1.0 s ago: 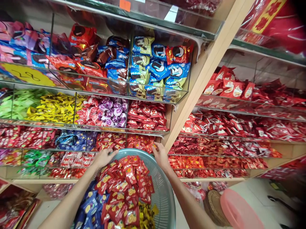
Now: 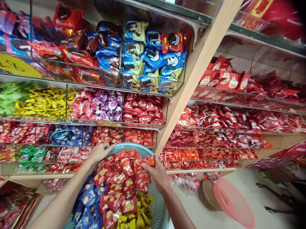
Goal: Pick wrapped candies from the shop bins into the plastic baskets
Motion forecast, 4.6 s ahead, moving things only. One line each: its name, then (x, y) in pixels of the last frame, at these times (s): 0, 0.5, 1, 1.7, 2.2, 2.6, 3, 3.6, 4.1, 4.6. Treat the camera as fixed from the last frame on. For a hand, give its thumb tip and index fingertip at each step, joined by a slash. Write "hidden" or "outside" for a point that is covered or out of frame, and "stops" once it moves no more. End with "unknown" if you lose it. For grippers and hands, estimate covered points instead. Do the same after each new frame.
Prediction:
teal plastic basket of candies: (120, 190) (120, 190) (121, 189) (122, 186) (122, 186) (122, 187) (122, 188) (123, 186) (121, 182) (118, 182)
red wrapped candy: (149, 162) (148, 161) (147, 174) hidden hidden hidden hidden hidden hidden hidden
red wrapped candy: hidden hidden hidden hidden (142, 139) (147, 144) (148, 184) hidden hidden hidden
right hand: (143, 164)/(147, 160) (145, 164)/(147, 157) (149, 178)/(146, 175) (142, 136)/(142, 139) (143, 133)/(142, 134) (148, 145)/(149, 148) (145, 178)/(149, 177) (147, 158)/(151, 163) (127, 138)/(129, 139) (125, 139)/(129, 134)

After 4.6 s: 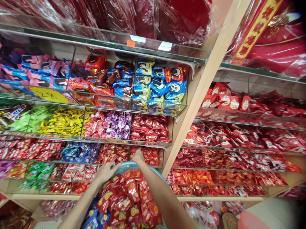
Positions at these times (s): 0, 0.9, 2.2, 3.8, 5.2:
teal plastic basket of candies: (124, 207) (128, 212) (126, 216) (127, 218) (128, 213)
red wrapped candy: hidden (140, 161) (145, 187) (155, 192) hidden
right hand: (131, 157)/(136, 151) (145, 163)/(146, 160) (148, 192)/(148, 178) (153, 196)/(155, 192) unknown

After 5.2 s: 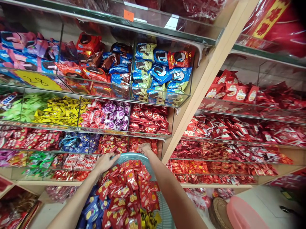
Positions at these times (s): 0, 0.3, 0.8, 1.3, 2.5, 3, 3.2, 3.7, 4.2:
red wrapped candy: hidden (144, 150) (151, 160) (154, 170) hidden hidden hidden hidden hidden

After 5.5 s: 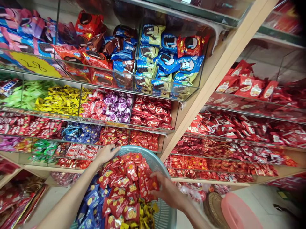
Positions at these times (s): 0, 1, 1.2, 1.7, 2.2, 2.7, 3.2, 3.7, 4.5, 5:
red wrapped candy: hidden hidden hidden hidden hidden (151, 156) (147, 167) (142, 173) hidden hidden
right hand: (154, 192)/(152, 179) (147, 145)/(147, 143) (144, 140)/(143, 136) (142, 142)/(143, 134) unknown

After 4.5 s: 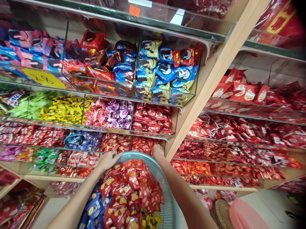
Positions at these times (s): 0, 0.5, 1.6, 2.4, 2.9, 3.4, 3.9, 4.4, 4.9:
red wrapped candy: hidden hidden (152, 174) (151, 183) hidden hidden hidden hidden hidden
red wrapped candy: hidden hidden hidden hidden hidden hidden (149, 155) (154, 174) (152, 193)
right hand: (154, 148)/(154, 148) (153, 150)/(153, 150) (162, 190)/(157, 181) (151, 186)/(154, 185) (136, 142)/(136, 137) (142, 137)/(139, 138) (154, 152)/(153, 153) (157, 168)/(154, 169) (157, 196)/(153, 198)

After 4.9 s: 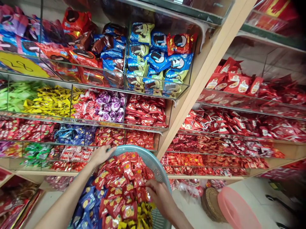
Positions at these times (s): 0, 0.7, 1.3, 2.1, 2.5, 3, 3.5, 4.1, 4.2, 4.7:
teal plastic basket of candies: (122, 192) (122, 191) (121, 181) (124, 182) (123, 185) (123, 186) (122, 188) stops
red wrapped candy: hidden hidden hidden (144, 150) (152, 162) (149, 169) (154, 170) (145, 180) (142, 181) (142, 183)
right hand: (149, 187)/(145, 189) (147, 161)/(147, 164) (135, 136)/(132, 135) (151, 153)/(149, 155) (159, 170)/(157, 167) (154, 174)/(153, 171) (162, 171)/(164, 162) (147, 176)/(147, 178) (146, 180)/(144, 182) (146, 189)/(141, 183)

